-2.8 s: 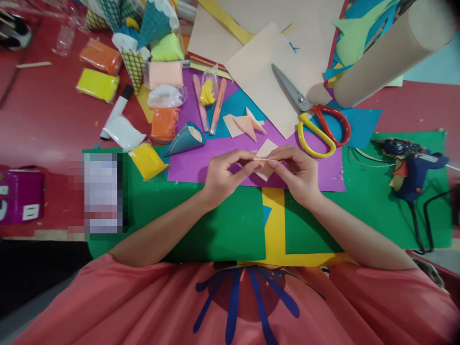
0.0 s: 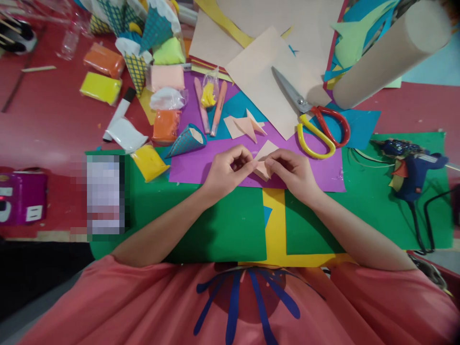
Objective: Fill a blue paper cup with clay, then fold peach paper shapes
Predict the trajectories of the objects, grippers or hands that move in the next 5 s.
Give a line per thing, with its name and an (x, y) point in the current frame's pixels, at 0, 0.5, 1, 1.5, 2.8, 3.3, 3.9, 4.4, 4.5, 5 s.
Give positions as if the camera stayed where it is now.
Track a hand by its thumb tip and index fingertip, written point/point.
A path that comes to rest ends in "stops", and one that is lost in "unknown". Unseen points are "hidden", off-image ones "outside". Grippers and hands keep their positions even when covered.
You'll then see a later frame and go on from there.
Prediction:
folded peach paper triangle: (261, 167) (256, 162) (252, 167) (264, 177) stops
folded peach paper triangle: (249, 126) (249, 126) (266, 123) (285, 123) (267, 156) (267, 156) (268, 150) (272, 155) (272, 155) (268, 158)
small peach paper square: (267, 152) (267, 152) (267, 152) (250, 135) (232, 122) stops
left hand: (263, 161)/(249, 168) (247, 157)/(245, 161) (247, 156)/(243, 167) (250, 158)/(251, 164) (264, 158)/(254, 159) (268, 160)/(258, 162) (269, 153)/(259, 153) (268, 153)/(265, 153) (268, 154)/(265, 154) (272, 156)/(259, 160)
right hand: (266, 159)/(267, 170) (260, 150)/(250, 143) (282, 136)/(271, 133) (297, 137)/(286, 133) (263, 166)/(271, 143) (263, 162)/(272, 167) (266, 154)/(277, 163) (270, 152)/(276, 160) (270, 152)/(274, 159) (268, 159)/(270, 163)

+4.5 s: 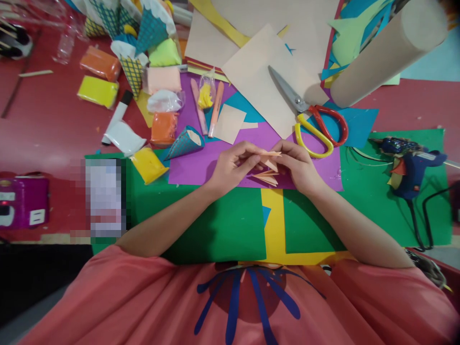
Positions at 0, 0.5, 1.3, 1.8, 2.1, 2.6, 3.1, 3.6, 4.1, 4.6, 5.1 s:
left hand: (265, 155)/(263, 155) (270, 157)/(257, 161) (259, 151)/(258, 159) (259, 148)/(258, 157) (266, 156)/(255, 168) (262, 151)/(253, 161) (261, 152)/(256, 161) (262, 154)/(261, 163) (260, 153)/(259, 159) (265, 155)/(255, 164) (259, 146)/(252, 155)
right hand: (267, 153)/(272, 160) (266, 160)/(268, 164) (265, 159)/(270, 161) (268, 153)/(273, 155) (270, 151)/(267, 151) (271, 152)/(271, 145) (266, 155)/(269, 152) (265, 157)/(270, 159) (260, 162)/(263, 168) (267, 156)/(269, 165) (270, 151)/(269, 162)

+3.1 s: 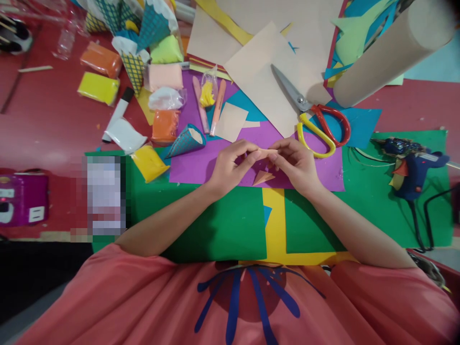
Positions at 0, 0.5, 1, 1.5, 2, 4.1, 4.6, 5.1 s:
blue hot glue gun: (415, 166) (415, 166) (415, 166) (415, 166) (415, 166) (444, 153) (327, 138) (324, 145)
folded peach paper triangle: (267, 153) (266, 156) (264, 158) (265, 154) (266, 148) (261, 152) (257, 152) (260, 156)
right hand: (268, 154)/(271, 152) (267, 156)/(272, 158) (262, 161)/(265, 167) (269, 155)/(271, 165) (272, 151)/(271, 162) (411, 157)/(404, 142) (316, 145)/(312, 148) (307, 155)/(309, 165)

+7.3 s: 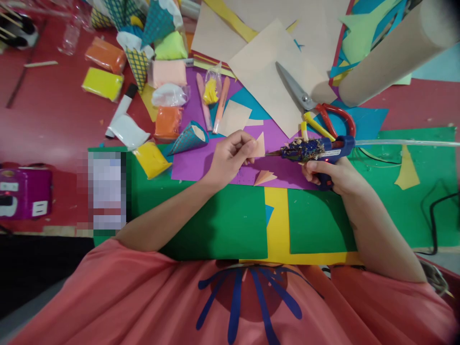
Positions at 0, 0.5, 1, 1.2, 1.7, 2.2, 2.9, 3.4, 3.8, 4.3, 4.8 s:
folded peach paper triangle: (259, 147) (261, 149) (263, 153) (263, 154) (264, 156) (265, 157) (264, 156) (263, 155) (263, 154) (261, 152) (260, 150)
left hand: (262, 141)/(251, 151) (264, 143)/(253, 153) (267, 147)/(254, 156) (268, 147)/(255, 157) (270, 151)/(255, 160) (268, 152)/(255, 162) (269, 151)/(254, 161) (268, 150)/(255, 159) (268, 148)/(253, 158) (266, 146)/(252, 157) (263, 144)/(251, 155)
right hand: (300, 164)/(310, 174) (302, 162)/(309, 170) (304, 160)/(312, 171) (304, 160)/(314, 171) (306, 158)/(316, 170) (308, 157)/(317, 168) (305, 159)/(317, 170) (305, 161)/(315, 171) (304, 162)/(312, 171) (302, 164)/(308, 170) (301, 164)/(310, 174)

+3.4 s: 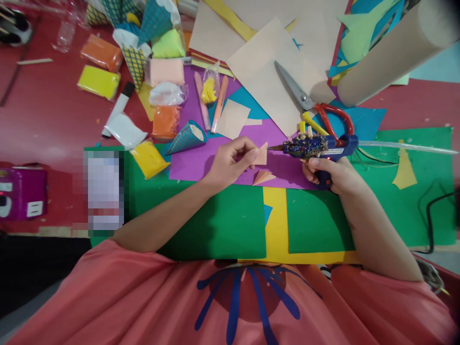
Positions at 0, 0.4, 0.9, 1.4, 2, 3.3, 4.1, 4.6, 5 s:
blue hot glue gun: (326, 149) (324, 151) (324, 152) (323, 153) (322, 155) (409, 167) stops
folded peach paper triangle: (264, 176) (264, 176) (264, 176) (264, 176) (264, 176) (264, 176) (257, 167) (268, 162) (280, 156)
folded peach paper triangle: (262, 155) (261, 154) (260, 152) (259, 150) (257, 148) (255, 145) (251, 144) (249, 145) (257, 150)
left hand: (267, 150)/(253, 159) (266, 148)/(252, 158) (264, 146)/(251, 157) (261, 144)/(249, 155) (260, 143)/(248, 153) (254, 136)/(244, 151) (250, 134)/(242, 150) (253, 137)/(246, 153) (258, 141)/(248, 156)
right hand: (303, 161)/(314, 171) (302, 162)/(310, 171) (301, 164)/(306, 170) (300, 164)/(308, 174) (299, 166)/(307, 175) (422, 142)/(409, 156) (265, 173)/(255, 170) (272, 166)/(265, 168) (279, 154)/(283, 150)

